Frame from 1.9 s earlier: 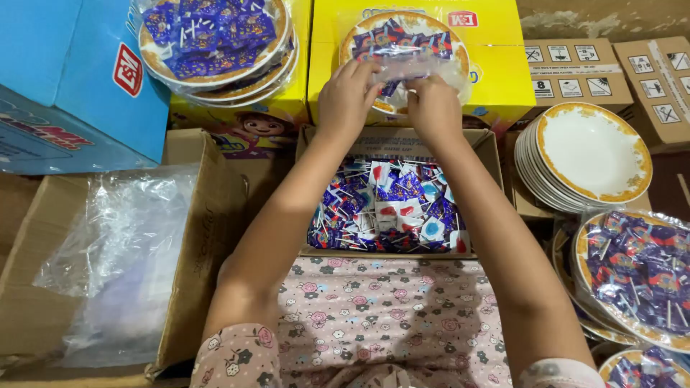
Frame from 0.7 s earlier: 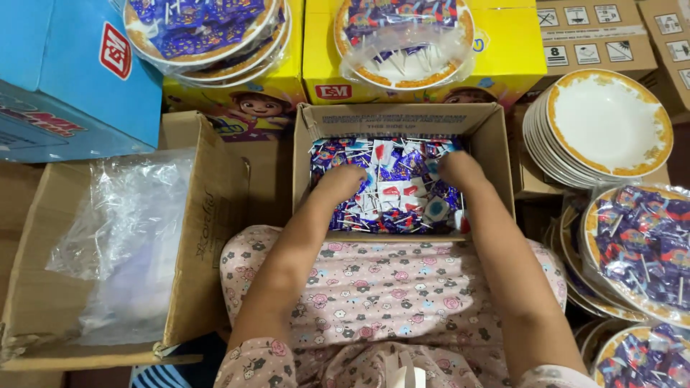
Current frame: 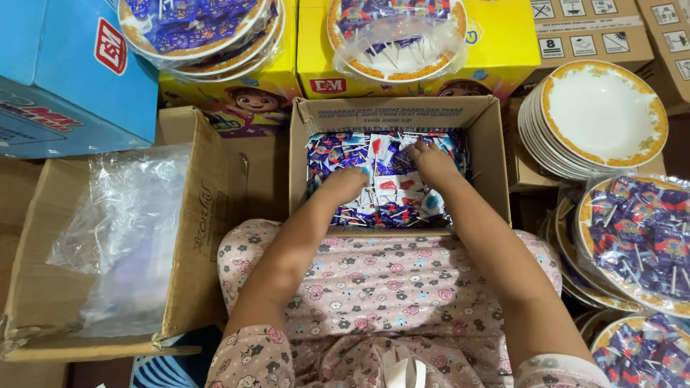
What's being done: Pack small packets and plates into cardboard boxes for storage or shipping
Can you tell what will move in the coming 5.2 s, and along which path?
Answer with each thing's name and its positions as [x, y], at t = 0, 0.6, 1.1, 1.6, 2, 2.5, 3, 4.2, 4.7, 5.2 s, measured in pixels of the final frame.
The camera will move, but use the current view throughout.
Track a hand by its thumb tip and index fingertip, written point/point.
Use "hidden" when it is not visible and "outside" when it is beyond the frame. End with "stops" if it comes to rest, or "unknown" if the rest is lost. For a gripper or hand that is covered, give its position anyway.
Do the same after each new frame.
purple lollipop packets: hidden hidden hidden [410, 155] [408, 138] [388, 157] [415, 77] hidden hidden hidden
left hand: [361, 185]/[364, 188] [359, 186]/[365, 186] [380, 205]/[387, 198] [384, 174]/[384, 165] [383, 166]/[381, 152] [378, 150]/[373, 153] [391, 49]/[385, 14] [388, 40]/[385, 22] [357, 173]/[358, 172] [361, 184]/[364, 172]
right hand: [422, 162]/[410, 149] [434, 202]/[429, 198] [432, 216]/[427, 197] [406, 163]/[410, 157] [404, 151]/[409, 125] [396, 166]/[396, 168] [436, 106]/[434, 117] [375, 67]/[383, 59] [420, 182]/[418, 180] [393, 192]/[393, 176]

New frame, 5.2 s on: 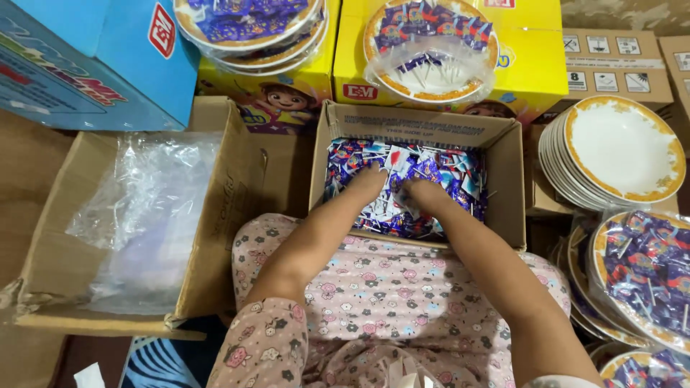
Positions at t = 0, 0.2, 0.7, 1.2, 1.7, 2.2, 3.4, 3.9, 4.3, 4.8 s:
purple and red lollipop packet: hidden hidden [407, 183] [458, 87] [453, 83] stops
purple and red lollipop packet: hidden hidden hidden [404, 172] [420, 94] [430, 82] stops
left hand: [373, 194]/[377, 182] [377, 195]/[384, 178] [378, 202]/[380, 193] [398, 175]/[404, 168] [414, 100]/[423, 97] [443, 98]/[435, 90] [364, 163]/[367, 157] [363, 168]/[366, 156] [370, 185]/[367, 168] [384, 167]/[380, 156]
right hand: [405, 205]/[406, 189] [403, 207]/[395, 195] [412, 186]/[408, 175] [471, 89]/[471, 90] [464, 85]/[457, 84] [447, 90]/[457, 80] [395, 188]/[394, 185] [395, 190]/[395, 179] [397, 204]/[398, 197] [403, 170]/[399, 160]

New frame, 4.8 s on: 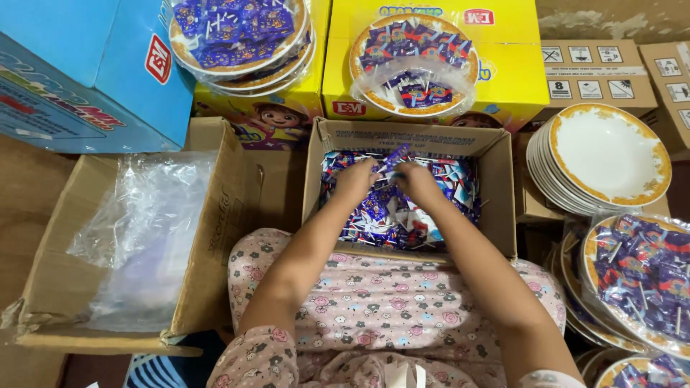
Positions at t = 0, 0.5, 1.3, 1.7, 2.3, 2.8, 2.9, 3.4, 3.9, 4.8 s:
purple and red lollipop packet: [397, 157] [453, 108] [439, 94] stops
purple lollipop packet: [376, 169] [374, 158] [383, 99] [391, 97] [386, 91] stops
left hand: [379, 176]/[375, 166] [370, 176]/[378, 165] [369, 105]/[384, 96] [390, 104]/[390, 101] [380, 173]/[384, 172] [369, 189]/[374, 187] [364, 186]/[372, 183] [347, 185]/[347, 177] [349, 188]/[351, 184] [393, 168]/[396, 162]
right hand: [397, 179]/[393, 169] [460, 108]/[453, 104] [451, 138]/[449, 132] [450, 156]/[448, 152] [432, 182]/[430, 181] [426, 208]/[422, 205] [425, 208]/[421, 206] [409, 206]/[405, 203] [421, 193]/[418, 189] [403, 175]/[407, 166]

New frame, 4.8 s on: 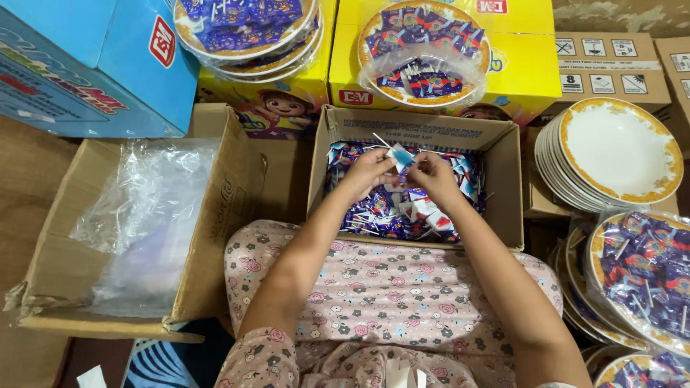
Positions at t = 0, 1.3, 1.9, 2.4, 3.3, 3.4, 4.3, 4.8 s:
blue lollipop in white-backed packet: [400, 157] [381, 130] [394, 79] [402, 80] stops
purple and red lollipop packet: hidden [381, 184] [475, 100] [421, 81] [432, 83] stops
left hand: [396, 161]/[400, 155] [381, 140]/[374, 120] [393, 90]/[397, 79] [396, 97]/[399, 97] [384, 157]/[394, 149] [383, 160]/[392, 153] [400, 171]/[411, 149] [403, 166]/[403, 160]
right hand: [406, 169]/[410, 160] [393, 192]/[392, 185] [489, 102]/[484, 96] [418, 88]/[417, 85] [451, 179]/[457, 151] [450, 171]/[455, 158] [414, 171]/[417, 149] [403, 171]/[407, 159]

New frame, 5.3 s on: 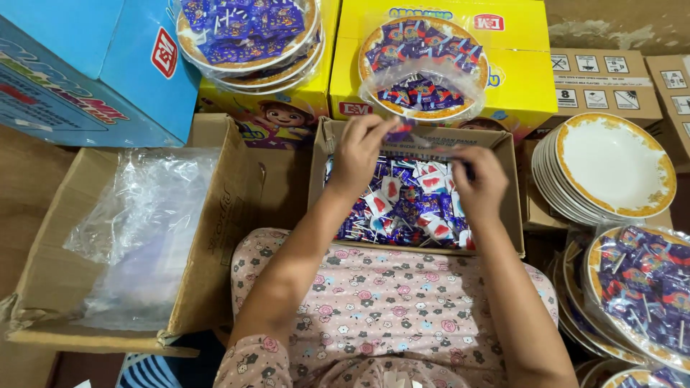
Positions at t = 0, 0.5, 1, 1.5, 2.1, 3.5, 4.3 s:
purple and red lollipop packet: [402, 127] [408, 104] [399, 99] [409, 100] [403, 96] stops
purple lollipop packet: [444, 154] [420, 101] [415, 98] [437, 100] stops
white-backed lollipop packet: hidden hidden hidden hidden hidden [386, 188] [400, 118]
purple and red lollipop packet: hidden hidden hidden hidden hidden [418, 195] [468, 127]
left hand: [384, 132]/[398, 121] [397, 102]/[404, 101] [390, 101]/[397, 94] [393, 99]/[403, 93] [379, 189]/[378, 188] [389, 194]/[397, 182] [391, 123]/[397, 118]
right hand: [453, 159]/[452, 153] [420, 93]/[422, 99] [411, 99]/[412, 101] [442, 121]/[434, 115] [409, 204]/[405, 204] [426, 206]/[413, 191] [493, 125]/[480, 117]

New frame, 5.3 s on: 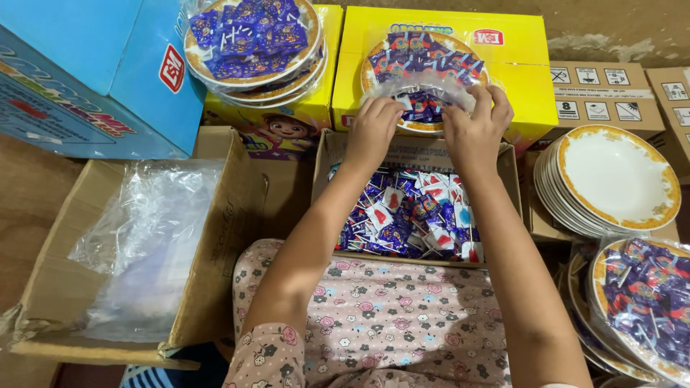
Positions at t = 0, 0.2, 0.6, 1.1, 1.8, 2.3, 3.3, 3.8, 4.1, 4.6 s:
purple and red lollipop packet: [444, 109] [432, 114] [425, 111] [427, 108] [432, 113] [432, 113] [432, 113] [432, 113] hidden hidden
blue lollipop in purple packet: hidden hidden hidden hidden hidden [402, 193] [445, 160] [460, 110] [453, 107] [449, 107]
purple and red lollipop packet: hidden hidden hidden hidden hidden hidden [387, 184] [401, 136] [415, 107] [418, 106]
left hand: [402, 111]/[405, 109] [405, 115]/[407, 110] [392, 136]/[403, 127] [369, 169]/[379, 163] [380, 223]/[378, 221] [394, 208]/[393, 186] [392, 188]/[392, 176] [390, 143]/[395, 141] [406, 111]/[412, 104] [413, 108]/[413, 101]
right hand: [446, 112]/[450, 113] [424, 126]/[431, 113] [433, 113]/[428, 110] [439, 106]/[436, 109] [433, 197]/[430, 193] [408, 200]/[410, 194] [440, 159]/[447, 156] [460, 108]/[461, 110] [456, 107]/[458, 112] [448, 108]/[454, 106]

